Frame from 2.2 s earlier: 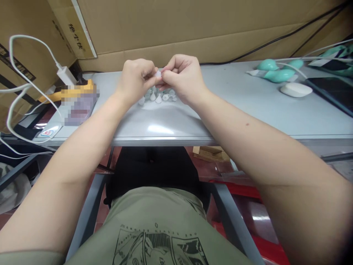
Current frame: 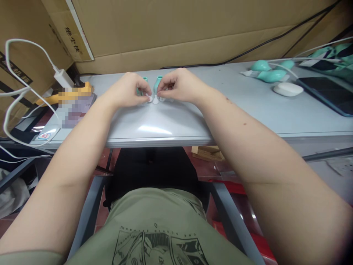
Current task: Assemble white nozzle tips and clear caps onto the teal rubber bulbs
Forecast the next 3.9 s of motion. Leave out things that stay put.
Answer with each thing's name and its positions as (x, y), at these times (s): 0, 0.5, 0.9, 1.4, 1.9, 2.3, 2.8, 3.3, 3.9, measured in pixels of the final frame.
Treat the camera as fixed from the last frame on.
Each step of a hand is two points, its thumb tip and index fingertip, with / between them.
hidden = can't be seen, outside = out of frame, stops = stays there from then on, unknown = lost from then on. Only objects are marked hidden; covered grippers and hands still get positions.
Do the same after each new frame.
white nozzle tip: (150, 99) (150, 102) (150, 102) (150, 102) (150, 102) (150, 100) (150, 89) (150, 81) (152, 78)
left hand: (145, 100)/(149, 98) (159, 74)/(158, 73) (182, 52)/(174, 46) (125, 53)/(129, 56) (156, 82)/(146, 75) (148, 104)/(151, 102) (152, 87)/(147, 87) (154, 78)/(143, 77) (157, 76)/(143, 78)
right hand: (160, 94)/(159, 97) (180, 46)/(177, 64) (183, 39)/(184, 59) (168, 62)/(177, 69) (170, 84)/(166, 83) (157, 104)/(154, 101) (159, 98)/(155, 102) (156, 96)/(163, 95) (156, 86)/(162, 77)

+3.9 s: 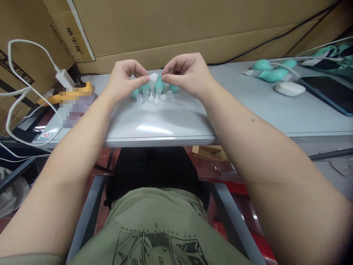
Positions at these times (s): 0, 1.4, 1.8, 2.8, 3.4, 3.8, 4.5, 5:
white nozzle tip: (153, 77) (155, 78) (155, 78) (156, 80) (156, 85) (154, 77) (149, 105) (149, 106)
left hand: (158, 76)/(144, 77) (152, 80)/(154, 79) (151, 78)/(156, 76) (152, 80)/(156, 82) (156, 83)/(158, 87) (157, 76)/(156, 79) (146, 107)/(148, 104) (138, 103)/(142, 97)
right hand: (157, 86)/(163, 76) (151, 82)/(160, 79) (156, 79)/(160, 79) (151, 82)/(159, 79) (150, 87)/(161, 81) (148, 78)/(157, 77) (178, 96)/(177, 97) (174, 101)/(174, 101)

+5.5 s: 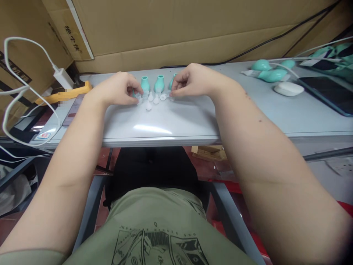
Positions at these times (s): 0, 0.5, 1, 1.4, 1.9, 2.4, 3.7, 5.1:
clear plastic cap: (139, 99) (140, 98) (142, 84) (146, 80) (153, 80) (154, 80) (157, 84) (158, 82)
left hand: (136, 104)/(141, 97) (137, 104)/(141, 97) (145, 87)/(147, 82) (152, 78)/(151, 75) (156, 80)/(156, 71) (153, 81)/(158, 72) (160, 84)/(161, 80) (156, 82)/(157, 69)
right hand: (167, 99)/(175, 96) (158, 99)/(157, 100) (157, 98)/(160, 100) (160, 74)/(168, 72) (152, 86)/(159, 79) (151, 86)/(159, 77) (152, 89)/(164, 83) (146, 89)/(164, 82)

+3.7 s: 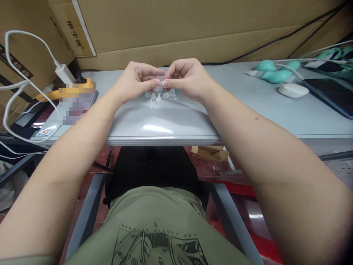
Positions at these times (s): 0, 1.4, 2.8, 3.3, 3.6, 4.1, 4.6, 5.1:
clear plastic cap: (161, 82) (161, 80) (178, 47) (173, 62) (168, 75) (170, 77) (166, 71) (163, 73)
teal rubber bulb: (137, 91) (137, 91) (137, 91) (118, 67) (107, 54) (149, 76) (151, 78) (148, 77)
left hand: (163, 83)/(164, 78) (160, 81)/(161, 67) (144, 71)/(140, 63) unknown
right hand: (155, 87)/(167, 81) (148, 88)/(167, 81) (170, 48)/(184, 56) (167, 59)/(175, 60) (162, 76)/(168, 72) (163, 79)/(171, 75) (163, 76)/(168, 69) (154, 78)/(167, 73)

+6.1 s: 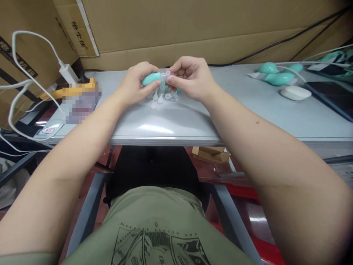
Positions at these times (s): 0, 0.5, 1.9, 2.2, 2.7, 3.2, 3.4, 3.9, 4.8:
white nozzle tip: (153, 105) (153, 105) (153, 105) (153, 104) (165, 82) (171, 75) (172, 72) (170, 71) (167, 74)
clear plastic cap: (165, 76) (164, 80) (147, 55) (141, 54) (147, 62) (156, 71) (159, 73) stops
teal rubber bulb: (151, 79) (150, 82) (133, 62) (128, 62) (134, 68) (143, 76) (146, 78) stops
left hand: (165, 81)/(158, 77) (161, 85)/(156, 82) (178, 92)/(175, 80) (150, 65)/(146, 62) (147, 66)/(142, 64) (154, 77)/(151, 74) (158, 79)/(155, 76) (161, 80)/(158, 77) (161, 80)/(157, 79)
right hand: (157, 79)/(168, 77) (155, 85)/(167, 80) (152, 91)/(159, 74) (151, 109)/(147, 103) (156, 81)/(162, 79) (162, 76)/(170, 72) (163, 80)/(173, 69) (163, 78)/(169, 68) (161, 78)/(163, 70)

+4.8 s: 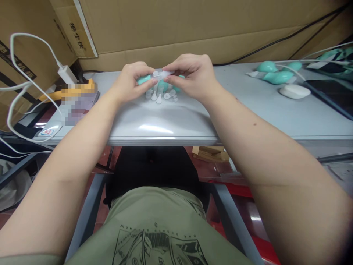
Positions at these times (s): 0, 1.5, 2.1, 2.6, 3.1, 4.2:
white nozzle tip: (165, 74) (164, 77) (165, 77) (164, 76) (170, 63) (133, 61)
clear plastic cap: (158, 74) (157, 77) (158, 78) (159, 76) (159, 68) (135, 72)
teal rubber bulb: (145, 79) (144, 82) (145, 83) (146, 85) (149, 74) (137, 84)
left hand: (159, 80)/(155, 79) (156, 81)/(152, 84) (157, 83)/(157, 82) (159, 83)/(159, 79) (163, 70)/(163, 72) (143, 56)/(136, 45)
right hand: (159, 78)/(161, 71) (157, 77)/(156, 80) (155, 76)/(162, 84) (153, 73)/(159, 84) (130, 97)/(135, 84) (159, 86)/(168, 88)

